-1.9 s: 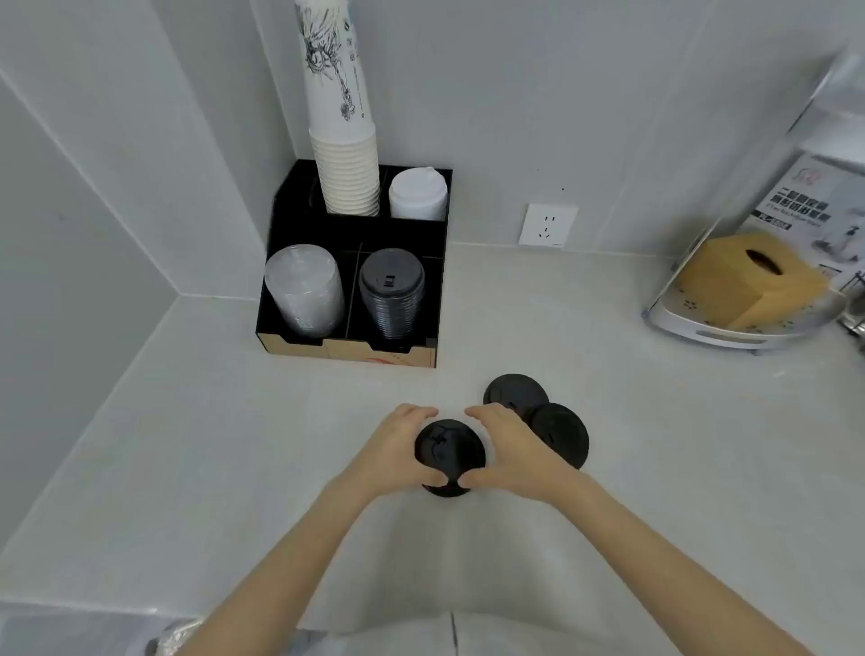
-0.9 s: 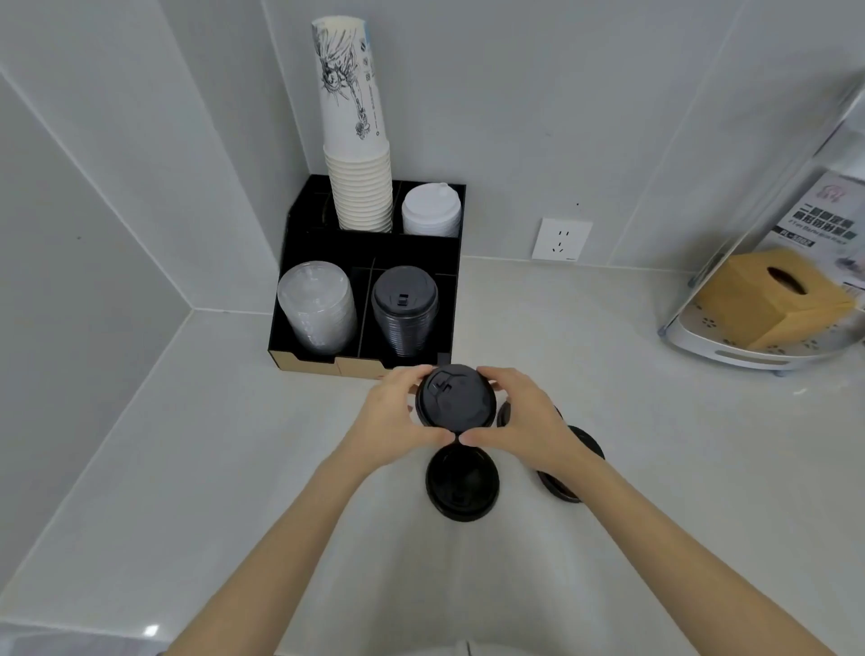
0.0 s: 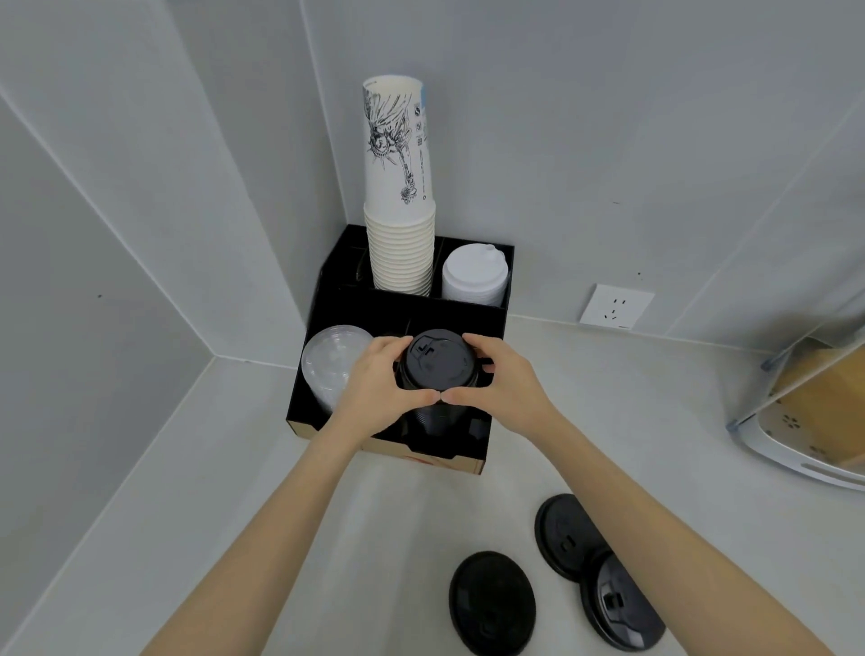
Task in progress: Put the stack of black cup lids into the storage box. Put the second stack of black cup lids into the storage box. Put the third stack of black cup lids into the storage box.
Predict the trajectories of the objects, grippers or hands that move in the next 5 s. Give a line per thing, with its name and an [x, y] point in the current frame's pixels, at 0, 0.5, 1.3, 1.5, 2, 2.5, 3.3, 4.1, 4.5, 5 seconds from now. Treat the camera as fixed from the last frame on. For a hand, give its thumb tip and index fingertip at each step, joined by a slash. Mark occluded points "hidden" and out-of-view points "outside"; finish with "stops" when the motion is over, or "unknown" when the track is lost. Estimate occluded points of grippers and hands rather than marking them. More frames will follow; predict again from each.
stack of black cup lids: [492, 603] [492, 603] [492, 603] [492, 603] [492, 595] [474, 477] [442, 363] stops
left hand: [440, 395]/[416, 333] [439, 396]/[413, 338] [472, 517]/[458, 453] [489, 616]/[474, 525] [487, 649]/[479, 554] [470, 522]/[446, 433] [439, 394]/[415, 333] [437, 396]/[408, 333] [488, 428]/[475, 376] [610, 613]/[601, 525]
right hand: [442, 395]/[457, 333] [445, 397]/[464, 336] [486, 520]/[497, 454] [498, 619]/[508, 523] [501, 653]/[501, 556] [481, 526]/[497, 442] [448, 394]/[464, 333] [453, 396]/[474, 328] [531, 419]/[533, 379] [632, 593]/[642, 530]

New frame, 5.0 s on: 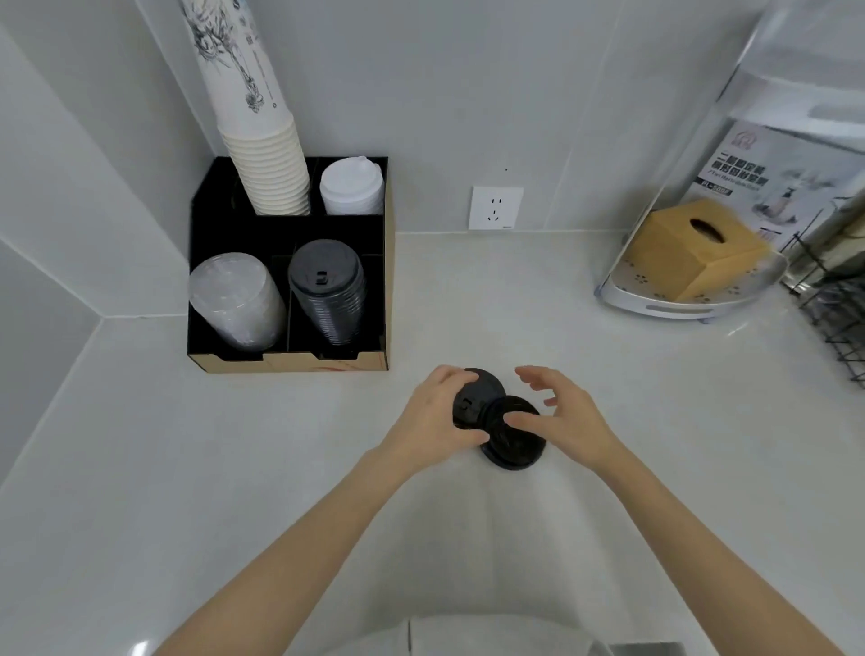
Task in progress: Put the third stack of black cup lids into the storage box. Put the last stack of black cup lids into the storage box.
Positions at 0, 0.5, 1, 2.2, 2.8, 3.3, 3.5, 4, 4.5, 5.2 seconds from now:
stack of black cup lids: [512, 433] [513, 426] [487, 371] [324, 269] stops
stack of black cup lids: [477, 396] [477, 396] [477, 396] [477, 396] [477, 396] [477, 396] [477, 396] [474, 396] [467, 379] [377, 264]
left hand: [489, 434]/[480, 374] [496, 451]/[494, 398] [477, 403]/[468, 346] [327, 291]/[297, 248] [327, 293]/[287, 244] [402, 299]/[381, 263] [447, 372]/[434, 322] [467, 423]/[462, 371] [460, 408]/[452, 356] [380, 297]/[354, 236]
right hand: [506, 417]/[513, 371] [514, 466]/[519, 403] [486, 411]/[499, 342] [330, 294]/[339, 238] [332, 290]/[345, 227] [421, 284]/[433, 240] [461, 332]/[474, 285] [471, 432]/[482, 369] [470, 413]/[476, 355] [383, 301]/[391, 232]

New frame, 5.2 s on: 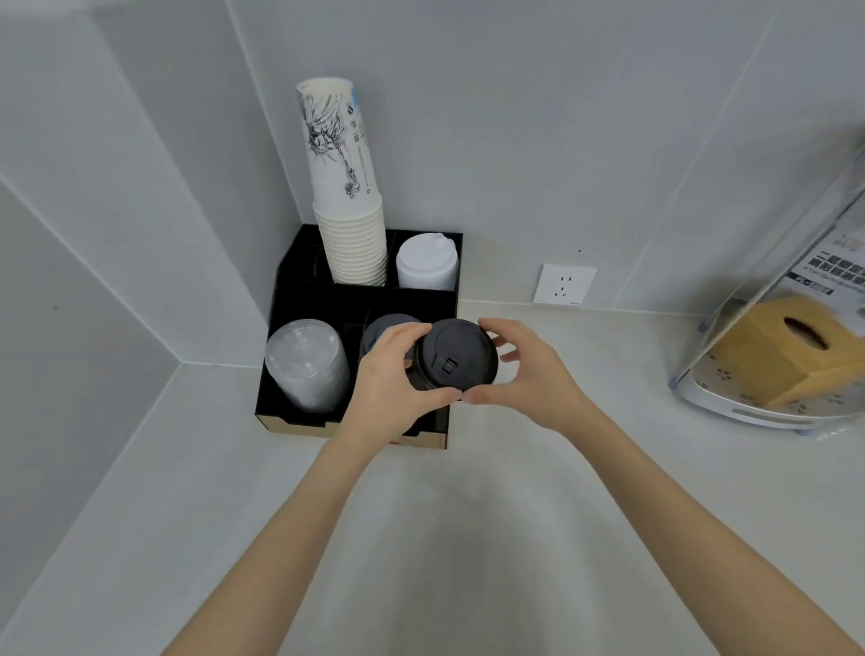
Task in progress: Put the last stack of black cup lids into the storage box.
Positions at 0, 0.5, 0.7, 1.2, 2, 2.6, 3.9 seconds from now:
stack of black cup lids: [457, 356] [394, 339] stops
left hand: [458, 391]/[436, 325] [394, 370]/[368, 314] [393, 371]/[366, 319] [405, 391]/[374, 321] [414, 373]/[379, 313] [410, 377]/[378, 315] [395, 370]/[367, 319]
right hand: [460, 396]/[472, 323] [399, 371]/[409, 307] [397, 373]/[409, 311] [402, 381]/[415, 309] [398, 376]/[408, 313] [400, 375]/[401, 316] [400, 363]/[414, 314]

